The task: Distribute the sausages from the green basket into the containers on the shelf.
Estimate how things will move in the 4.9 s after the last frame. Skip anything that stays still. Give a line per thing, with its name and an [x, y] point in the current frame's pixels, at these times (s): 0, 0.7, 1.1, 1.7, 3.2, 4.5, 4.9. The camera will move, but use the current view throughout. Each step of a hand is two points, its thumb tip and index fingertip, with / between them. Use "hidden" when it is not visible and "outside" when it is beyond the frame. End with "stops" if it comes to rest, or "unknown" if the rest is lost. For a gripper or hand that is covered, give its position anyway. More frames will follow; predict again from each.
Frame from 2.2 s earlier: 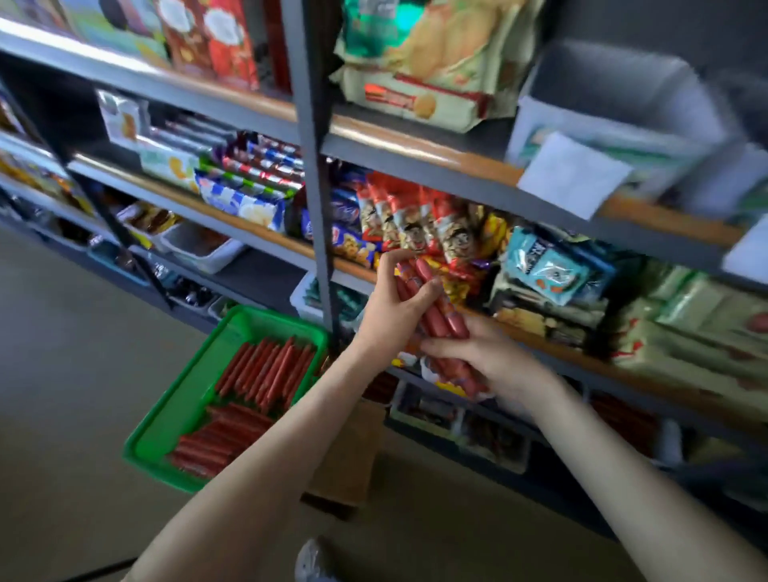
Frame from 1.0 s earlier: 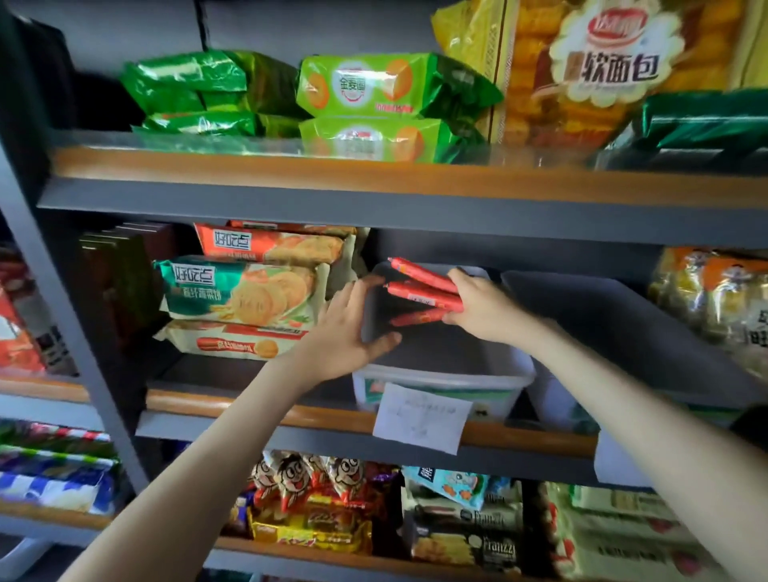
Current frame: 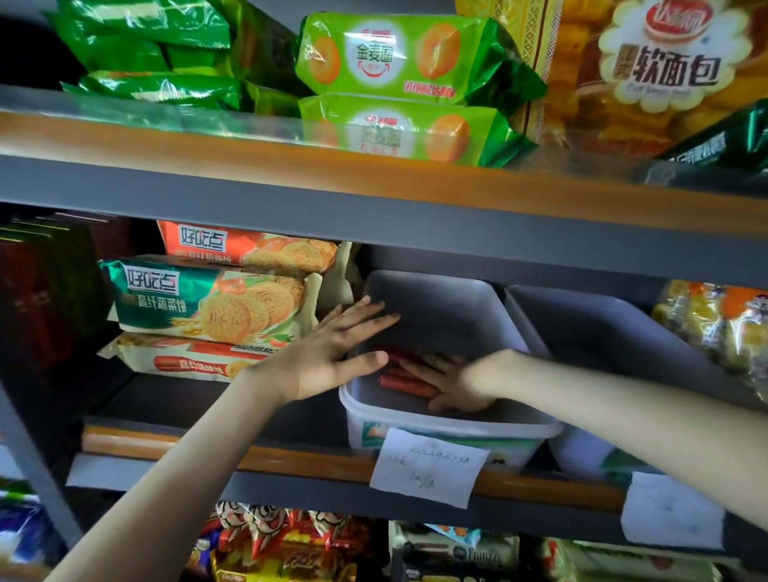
bunch of red sausages: [414, 377] [407, 338] [402, 344] stops
bunch of red sausages: hidden hidden hidden hidden outside [445, 330] [422, 317]
left hand: [384, 354]/[399, 313] [386, 354]/[400, 321] [365, 412]/[367, 372] outside outside [337, 323]/[342, 335] [319, 336]/[322, 339]
right hand: [426, 402]/[401, 352] [412, 347]/[391, 313] [414, 365]/[399, 312] outside outside [410, 344]/[415, 343] [426, 344]/[426, 327]

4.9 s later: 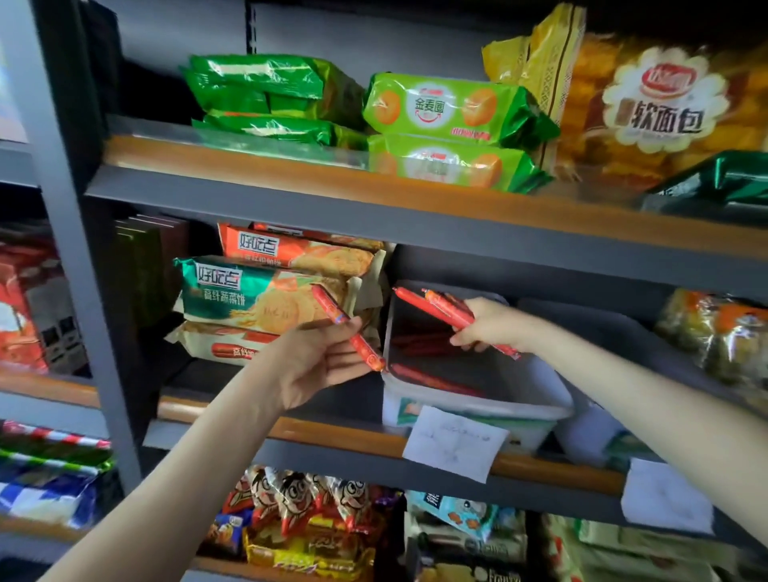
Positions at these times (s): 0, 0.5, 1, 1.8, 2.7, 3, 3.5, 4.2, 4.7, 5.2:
bunch of red sausages: [449, 317] [470, 315] [409, 322] [267, 371] [360, 312] [374, 317] [367, 316] [388, 315] [345, 327] [353, 330]
left hand: [365, 326]/[367, 329] [392, 315]/[398, 318] [398, 306]/[420, 310] [291, 363]/[299, 343] [383, 317]/[380, 303] [394, 320]/[389, 306] [386, 318]/[385, 306] [414, 321]/[410, 311] [369, 320]/[372, 320] [378, 323]/[382, 320]
right hand: [450, 343]/[450, 328] [458, 334]/[460, 327] [392, 322]/[398, 352] [225, 339]/[205, 329] [405, 332]/[412, 256] [440, 394]/[434, 376] [431, 357]/[405, 330] [404, 306]/[394, 302] [431, 350]/[406, 325] [420, 349]/[403, 326]

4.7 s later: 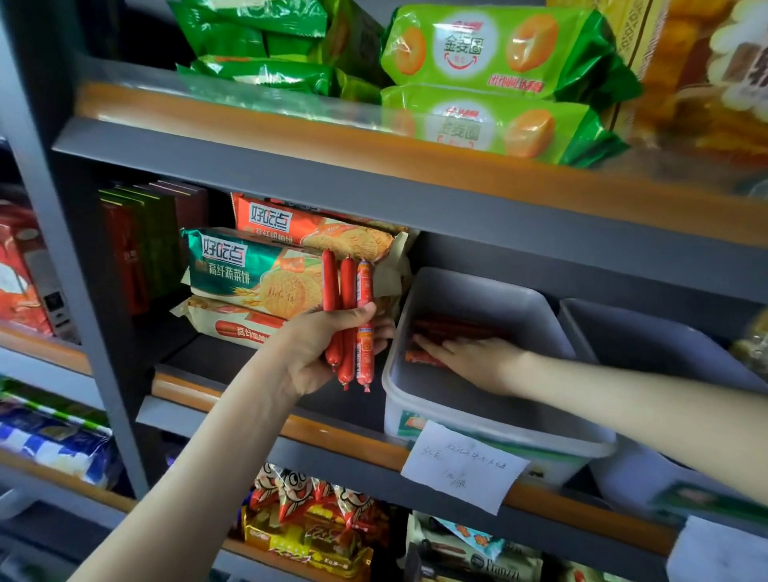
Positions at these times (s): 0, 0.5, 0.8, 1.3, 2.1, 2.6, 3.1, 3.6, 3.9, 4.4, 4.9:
bunch of red sausages: [348, 319] [357, 324] [368, 310] [404, 315] [448, 311] [459, 346] [440, 374] [443, 359] [448, 361] [518, 391] [518, 391]
left hand: [377, 313]/[382, 312] [387, 317]/[394, 313] [398, 304]/[403, 297] [379, 260]/[432, 275] [417, 292]/[389, 248] [414, 356]/[413, 281] [414, 346]/[432, 335] [412, 344]/[433, 334] [413, 346]/[431, 341] [350, 465]/[357, 430] outside
right hand: [451, 349]/[426, 318] [439, 346]/[422, 319] [425, 304]/[413, 250] [400, 321]/[392, 313] [423, 326]/[423, 308] [482, 370]/[466, 328] [444, 390]/[422, 354] [441, 375]/[427, 334] [446, 372]/[429, 324] [408, 428]/[395, 398] outside

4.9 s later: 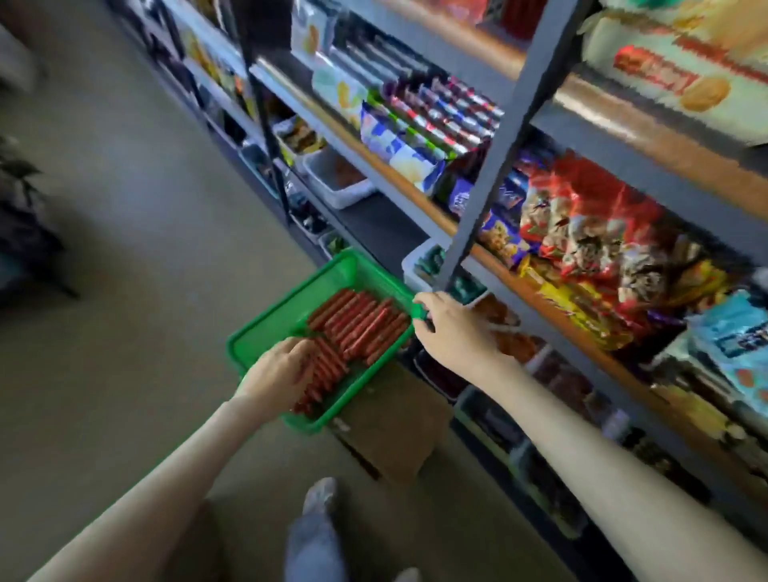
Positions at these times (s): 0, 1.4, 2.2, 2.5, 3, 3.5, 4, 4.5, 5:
bunch of red sausages: hidden [321, 322] outside outside outside outside outside outside outside
left hand: [315, 368]/[319, 354] [321, 326]/[327, 331] outside outside outside outside outside outside outside
right hand: [415, 312]/[412, 294] [305, 346]/[307, 330] outside outside outside outside outside outside outside

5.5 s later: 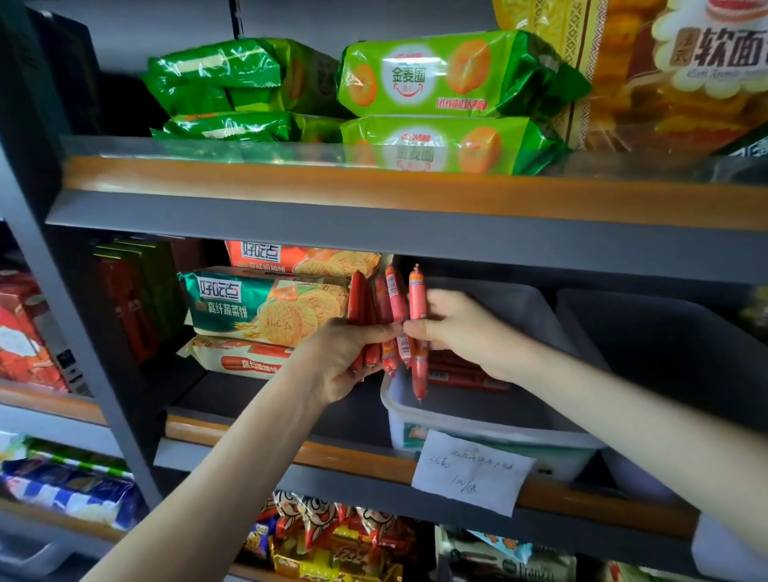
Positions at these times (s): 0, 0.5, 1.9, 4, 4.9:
bunch of red sausages: [389, 326] [365, 324] [459, 328] [457, 392] [475, 390]
left hand: [404, 333]/[400, 327] [391, 340]/[386, 332] [471, 340]/[419, 281] [414, 361]/[429, 356] outside
right hand: [404, 329]/[395, 313] [452, 401]/[429, 360] [439, 330]/[440, 329] [460, 402]/[444, 365] outside

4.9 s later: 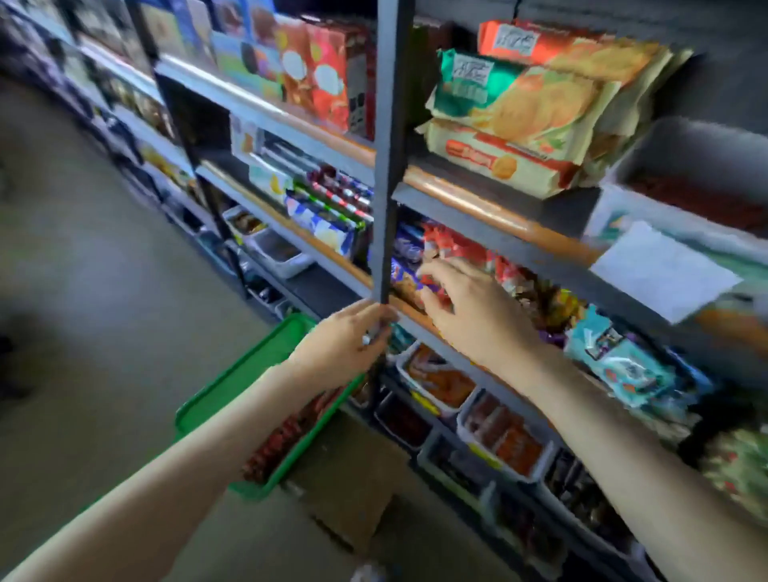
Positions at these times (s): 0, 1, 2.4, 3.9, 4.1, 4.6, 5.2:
bunch of red sausages: hidden [254, 439] [690, 210] [665, 209] [663, 213] [664, 202] [669, 196]
left hand: [389, 327]/[400, 315] [208, 488]/[215, 441] [551, 221]/[580, 225] [624, 159]/[639, 160] stops
right hand: [423, 284]/[415, 270] [234, 466]/[254, 424] [606, 253]/[650, 213] [697, 212]/[688, 184] [658, 231]/[681, 185] [659, 212]/[657, 166] [663, 200]/[655, 168]

